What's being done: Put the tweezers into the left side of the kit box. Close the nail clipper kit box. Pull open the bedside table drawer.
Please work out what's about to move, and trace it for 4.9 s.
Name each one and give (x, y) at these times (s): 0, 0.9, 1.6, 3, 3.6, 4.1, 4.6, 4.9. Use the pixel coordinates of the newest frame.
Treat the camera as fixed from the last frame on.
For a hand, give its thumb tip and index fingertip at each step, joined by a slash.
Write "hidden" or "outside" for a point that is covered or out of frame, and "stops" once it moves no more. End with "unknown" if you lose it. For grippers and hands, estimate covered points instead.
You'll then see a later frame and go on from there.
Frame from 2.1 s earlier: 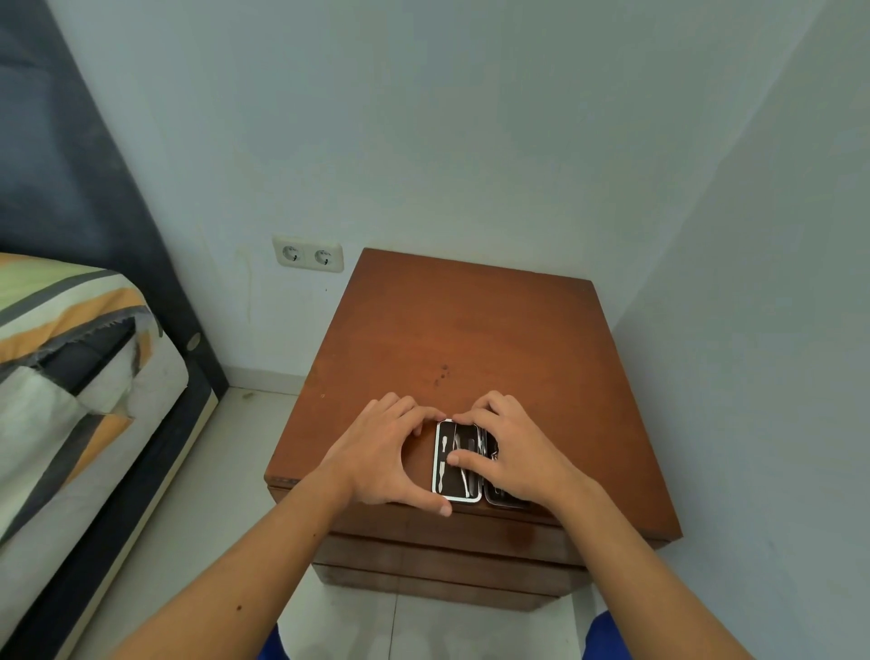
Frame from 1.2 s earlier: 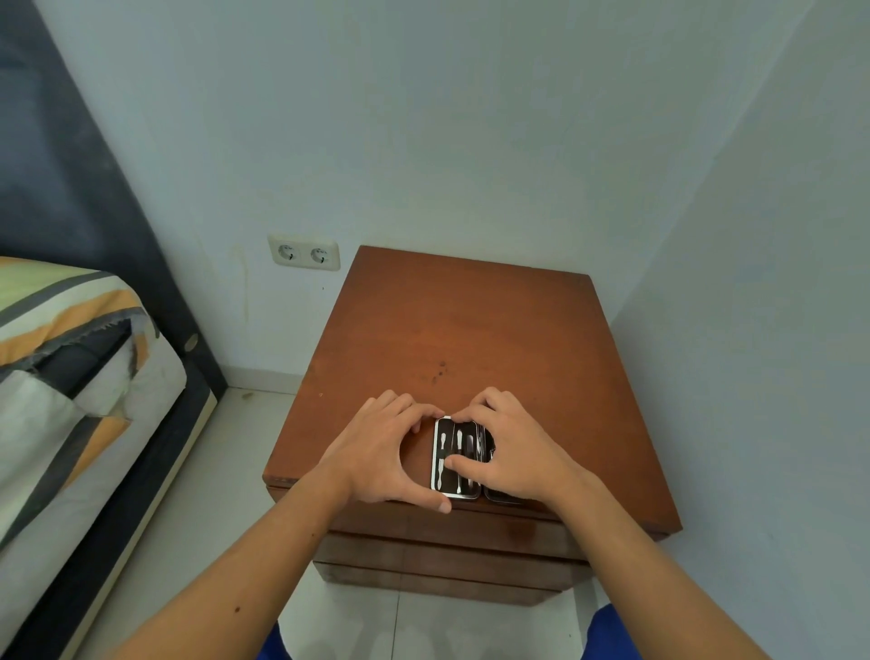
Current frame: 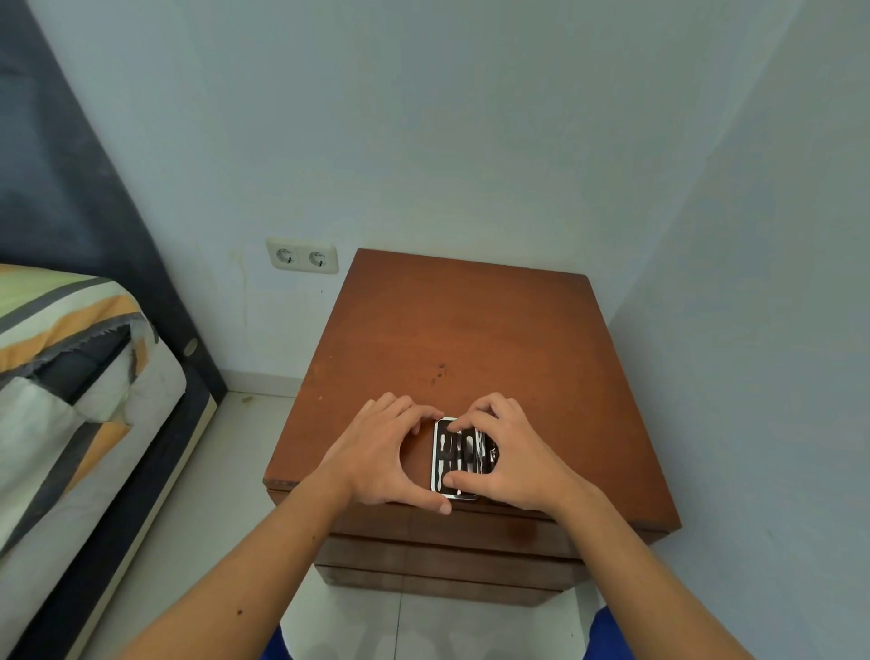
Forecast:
checkered nail clipper kit box: (476, 459) (479, 455) (472, 457) (480, 484) (480, 488) (472, 479) stops
small metal tweezers: (457, 459) (468, 429) (468, 429) hidden hidden hidden hidden hidden
left hand: (453, 507)/(443, 417) (436, 443)/(440, 413) (429, 428)/(438, 407) (450, 476)/(437, 459) (469, 479)/(460, 455) (465, 471)/(457, 448) (395, 447)/(391, 428) (317, 483)/(290, 456)
right hand: (447, 479)/(449, 427) (498, 507)/(515, 466) (472, 514)/(512, 487) (524, 502)/(519, 484) (500, 483)/(497, 461) (491, 480)/(493, 459) (546, 481)/(557, 451) (607, 508)/(668, 499)

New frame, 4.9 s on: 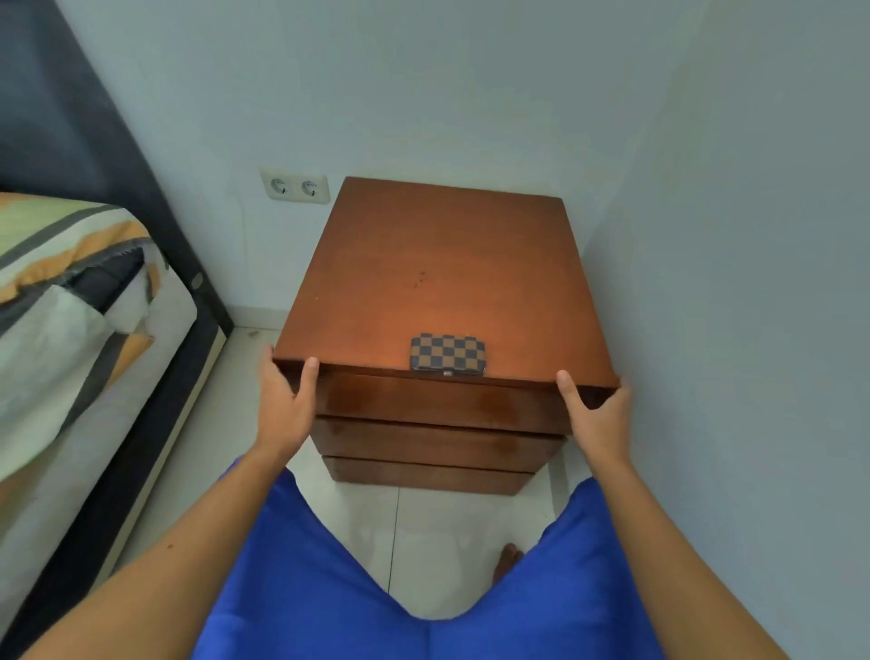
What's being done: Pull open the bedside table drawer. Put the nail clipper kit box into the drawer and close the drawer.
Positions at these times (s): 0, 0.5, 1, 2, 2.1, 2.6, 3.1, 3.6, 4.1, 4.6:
checkered nail clipper kit box: (447, 354) (447, 354) (447, 354) (447, 354) (447, 354) (447, 378) (422, 422) (426, 426) (421, 405) (421, 405)
wooden bedside table drawer: (442, 401) (438, 421) (437, 462) (431, 489) (431, 489) (431, 489) (431, 489) (431, 489) (431, 489) (435, 467)
left hand: (318, 358)/(295, 341) (308, 374)/(284, 364) (298, 437)/(251, 417) (380, 349)/(358, 314) (391, 336)/(373, 304) (406, 322)/(388, 285) stops
right hand: (557, 371)/(613, 373) (553, 396)/(606, 395) (560, 457)/(618, 451) (459, 380)/(496, 336) (446, 374)/(476, 325) (447, 408)/(452, 352) (425, 449)/(426, 402) (435, 459)/(430, 410) (450, 481)/(447, 405) (445, 453)/(461, 362)

